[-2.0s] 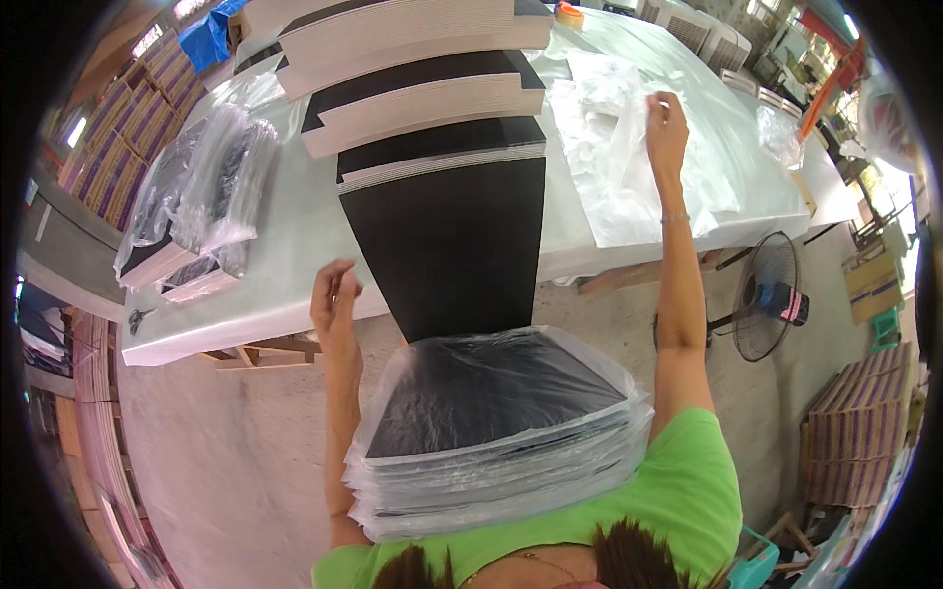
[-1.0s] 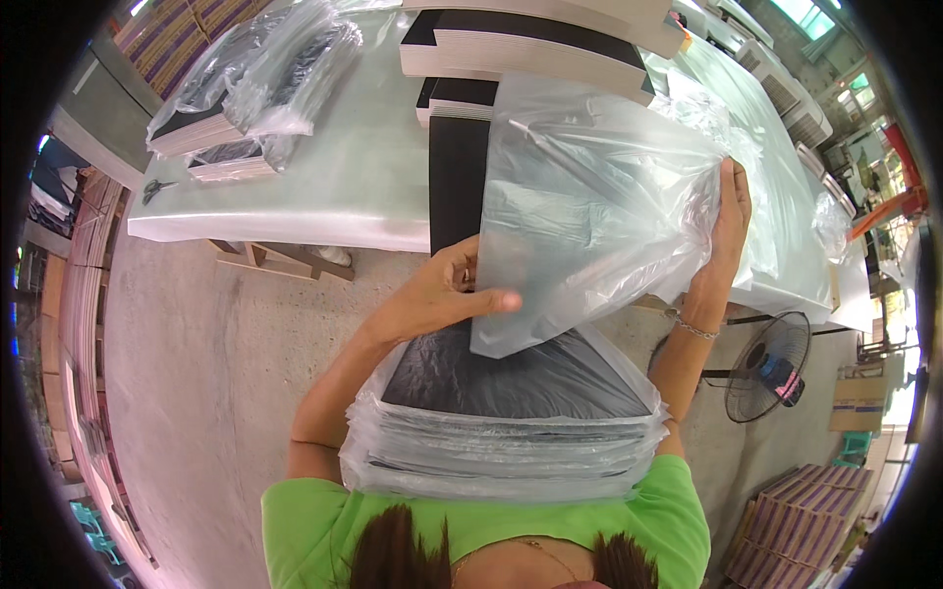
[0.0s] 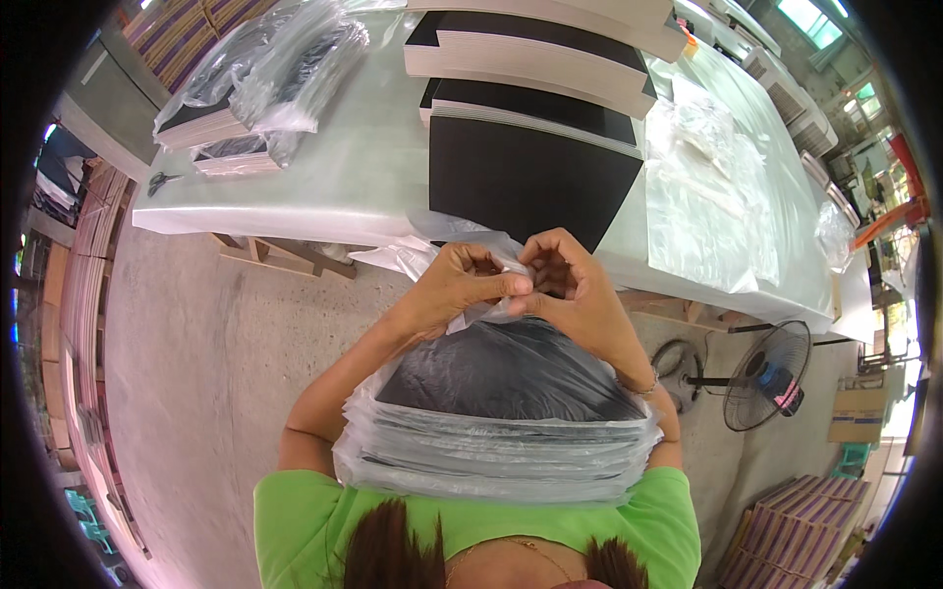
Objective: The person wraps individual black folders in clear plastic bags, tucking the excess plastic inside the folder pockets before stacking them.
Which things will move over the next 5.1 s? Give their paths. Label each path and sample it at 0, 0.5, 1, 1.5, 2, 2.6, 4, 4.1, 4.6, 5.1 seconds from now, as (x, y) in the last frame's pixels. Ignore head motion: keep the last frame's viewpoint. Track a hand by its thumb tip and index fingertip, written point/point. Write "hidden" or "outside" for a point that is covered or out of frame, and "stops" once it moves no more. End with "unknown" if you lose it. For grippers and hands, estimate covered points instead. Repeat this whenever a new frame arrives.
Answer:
clear plastic bag: (464, 265) (518, 254) (544, 327) (458, 290) (458, 285) (453, 272) (470, 267) (506, 273) (517, 268) (550, 199)
black folder with white reverse: (523, 188) (523, 188) (523, 188) (523, 188) (523, 188) (523, 188) (523, 188) (523, 188) (523, 188) (529, 221)
left hand: (523, 276)/(520, 281) (420, 215)/(434, 213) (491, 257)/(495, 260) (529, 300)/(518, 299) (521, 281)/(523, 291) (512, 258)/(522, 281) (385, 197)/(417, 191) (395, 200)/(431, 192) (357, 188)/(413, 162) (413, 168)/(434, 119)
right hand: (514, 296)/(525, 262) (649, 281)/(639, 275) (740, 289)/(738, 278) (538, 302)/(533, 277) (543, 289)/(541, 278) (550, 281)/(551, 274) (640, 310)/(574, 311) (665, 281)/(609, 280) (643, 321)/(599, 314) (653, 218)/(661, 194)

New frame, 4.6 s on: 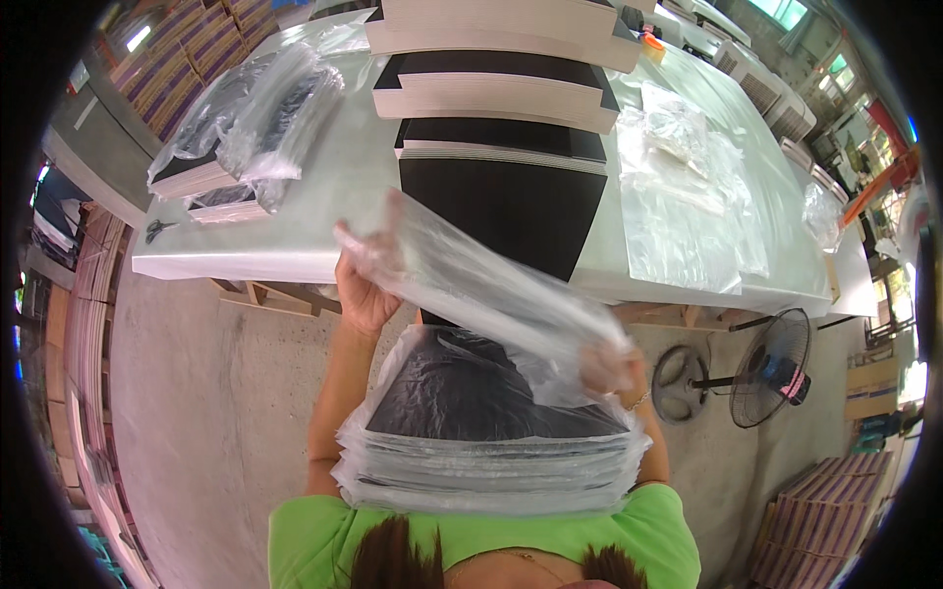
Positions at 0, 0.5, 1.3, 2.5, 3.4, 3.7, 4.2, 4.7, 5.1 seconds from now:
clear plastic bag: (494, 294) (516, 226) (506, 305) (489, 390) stops
clear plastic bag: hidden hidden hidden (598, 290) (579, 304) (580, 313) (574, 306) (578, 300) (561, 265)
black folder with white reverse: (498, 228) (491, 248) (491, 295) (489, 390) stops
left hand: (335, 234)/(383, 205) (386, 210)/(400, 161) (362, 285)/(390, 261) (566, 287)/(554, 280) (563, 258)/(556, 267) (567, 259)/(560, 269) (559, 253)/(562, 269) (530, 237)/(546, 256) (527, 235)/(511, 207)
right hand: (624, 331)/(581, 331) (624, 230)/(628, 205) (617, 273)/(600, 260) (691, 244)/(622, 169) (583, 272)/(575, 233) (585, 271)/(584, 260) (576, 265)/(577, 256) (634, 253)/(624, 246) (604, 223)/(603, 219)

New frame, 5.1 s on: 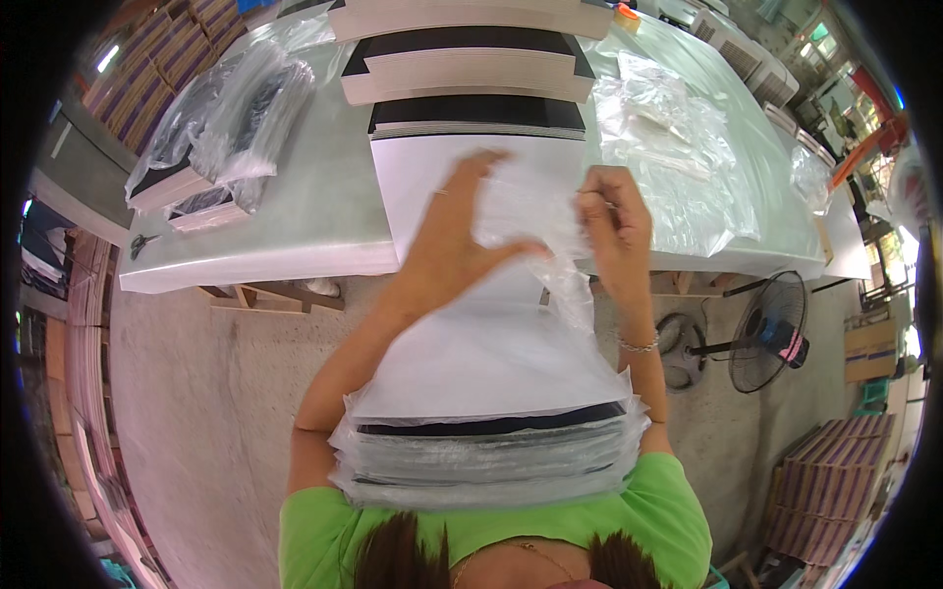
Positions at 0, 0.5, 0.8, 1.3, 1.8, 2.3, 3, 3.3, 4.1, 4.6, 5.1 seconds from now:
clear plastic bag: (545, 236) (546, 274) (474, 251) (491, 233) (468, 172) (466, 225) (484, 369) stops
clear plastic bag: hidden hidden hidden hidden hidden hidden hidden (679, 194) (680, 178) (573, 217) (522, 235)
black folder with white reverse: (479, 214) (479, 214) (479, 214) (479, 214) (463, 232) (462, 268) (485, 365) stops
left hand: (507, 207)/(489, 180) (456, 225)/(480, 244) (349, 207)/(388, 193) (365, 251)/(374, 207) (356, 199)/(374, 143) (352, 236)/(377, 208) (403, 314)/(408, 310) (395, 303)/(400, 301) (358, 233)/(361, 229) (572, 245)/(576, 187) (385, 207)/(446, 226)
right hand: (586, 189)/(585, 185) (687, 214)/(637, 181) (593, 251)/(553, 256) (645, 217)/(623, 194) (605, 176)/(591, 133) (616, 212)/(597, 193) (566, 288)/(564, 286) (640, 194)/(649, 191) (708, 130)/(708, 135) (574, 133)/(575, 128) (662, 114)/(649, 118)

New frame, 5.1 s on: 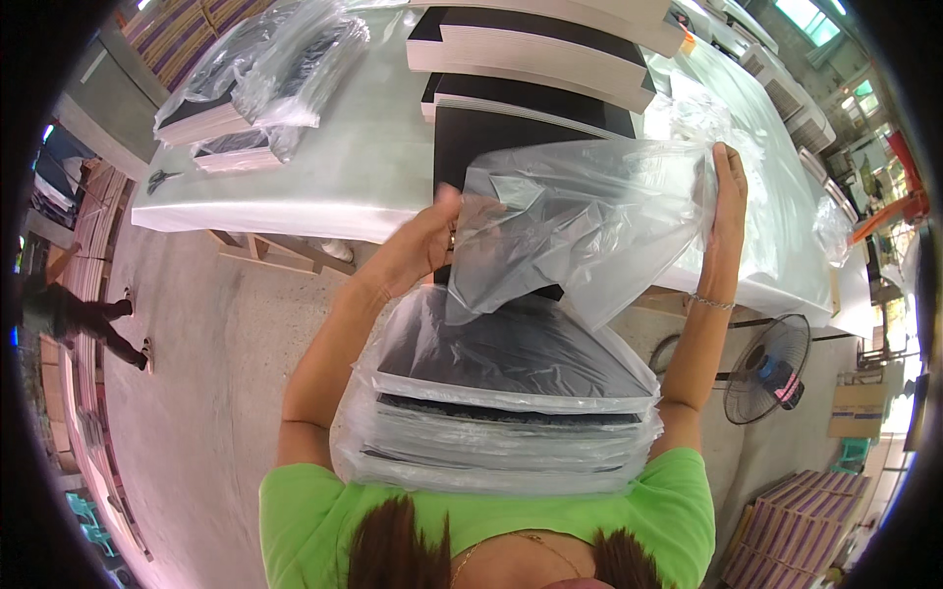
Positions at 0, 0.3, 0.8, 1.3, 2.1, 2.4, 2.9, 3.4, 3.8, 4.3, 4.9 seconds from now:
clear plastic bag: (582, 228) (575, 236) (529, 258) (503, 268) (499, 251) (506, 241) (544, 283) (498, 225) (563, 261) (522, 160) (533, 193)
black folder with white reverse: (516, 184) (516, 184) (516, 184) (516, 184) (516, 184) (516, 184) (516, 184) (516, 184) (516, 184) (516, 184) (529, 237)
left hand: (446, 175)/(500, 206) (475, 191)/(490, 204) (532, 224)/(530, 232) (540, 235)/(530, 243) (490, 212)/(502, 225) (417, 161)/(406, 153) (460, 188)/(481, 195) (380, 146)/(417, 142) (418, 247)/(476, 225) (411, 138)/(431, 93) (395, 194)/(400, 139)
right hand: (719, 143)/(706, 144) (712, 177)/(713, 177) (575, 224)/(579, 203) (555, 244)/(552, 219) (597, 249)/(600, 244) (620, 200)/(616, 198) (628, 306)/(595, 301) (623, 240)/(585, 235) (755, 290)/(737, 268) (639, 202)/(650, 192) (666, 221)/(666, 198)

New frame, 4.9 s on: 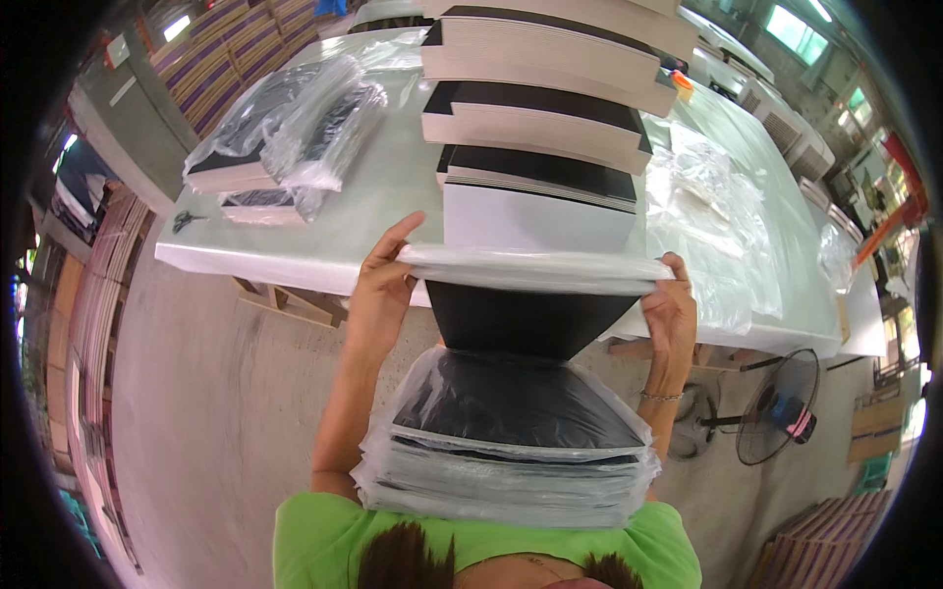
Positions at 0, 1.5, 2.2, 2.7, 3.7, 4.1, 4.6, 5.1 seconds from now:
clear plastic bag: (533, 269) (516, 398) stops
clear plastic bag: hidden (696, 262) (700, 264) (590, 300) (539, 343) (530, 366) stops
black folder with white reverse: (530, 309) (517, 396) stops
left hand: (412, 267)/(416, 215) (409, 351)/(413, 355) (437, 255)/(430, 229) (466, 232)/(497, 257) (517, 294)/(514, 302) (496, 290)/(493, 299) (493, 294)/(491, 297) (491, 293)/(487, 292)
right hand: (662, 280)/(662, 259) (703, 260)/(703, 261) (693, 232)/(696, 217) (700, 230)/(693, 227) (560, 293)/(564, 273) (530, 308)/(530, 283) (528, 301)/(530, 287) (525, 306)/(530, 301)

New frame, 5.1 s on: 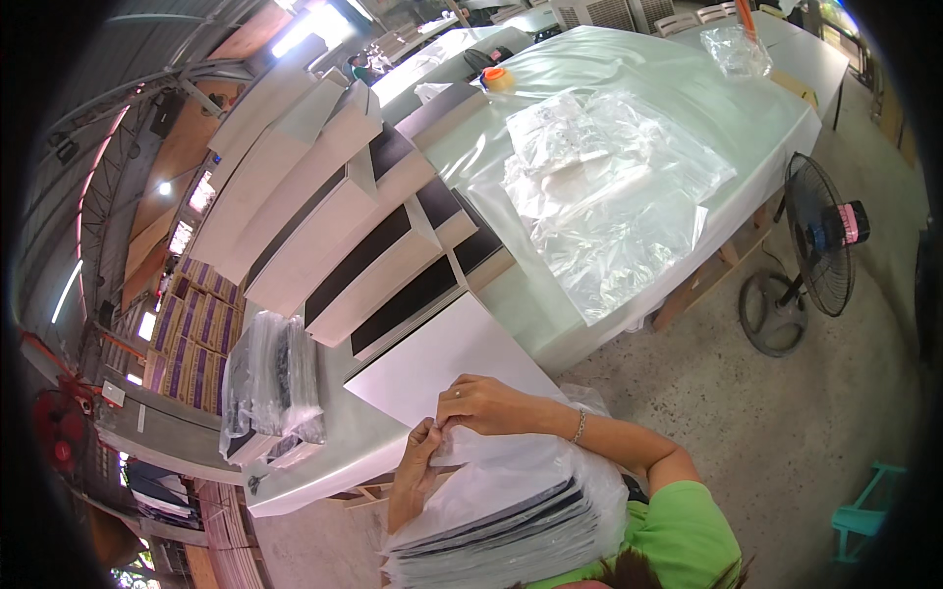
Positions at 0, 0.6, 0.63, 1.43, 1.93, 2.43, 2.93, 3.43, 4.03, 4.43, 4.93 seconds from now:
clear plastic bag: (508, 449) (487, 434) (487, 434) (451, 439) (479, 424) (411, 390) (392, 410) (522, 445) (544, 480) stops
black folder with white reverse: (449, 361) (449, 361) (449, 361) (449, 361) (449, 361) (449, 361) (448, 426) (528, 441) (543, 477) stops
left hand: (435, 427)/(438, 425) (387, 415)/(378, 410) (398, 416)/(388, 408) (359, 458)/(380, 442) (418, 469)/(431, 458) (372, 417)/(352, 391) (360, 442)/(343, 409) (460, 473)/(467, 461) (450, 462)/(459, 455) (417, 474)/(420, 467) (412, 479)/(415, 472)
right hand: (449, 427)/(448, 423) (450, 389)/(448, 382) (446, 391)/(443, 384) (535, 341)/(487, 347) (594, 323)/(517, 332) (527, 316)/(502, 293) (517, 314)/(495, 293) (588, 385)/(581, 389) (590, 258)/(595, 248) (590, 225)/(600, 223) (596, 179)/(603, 182)

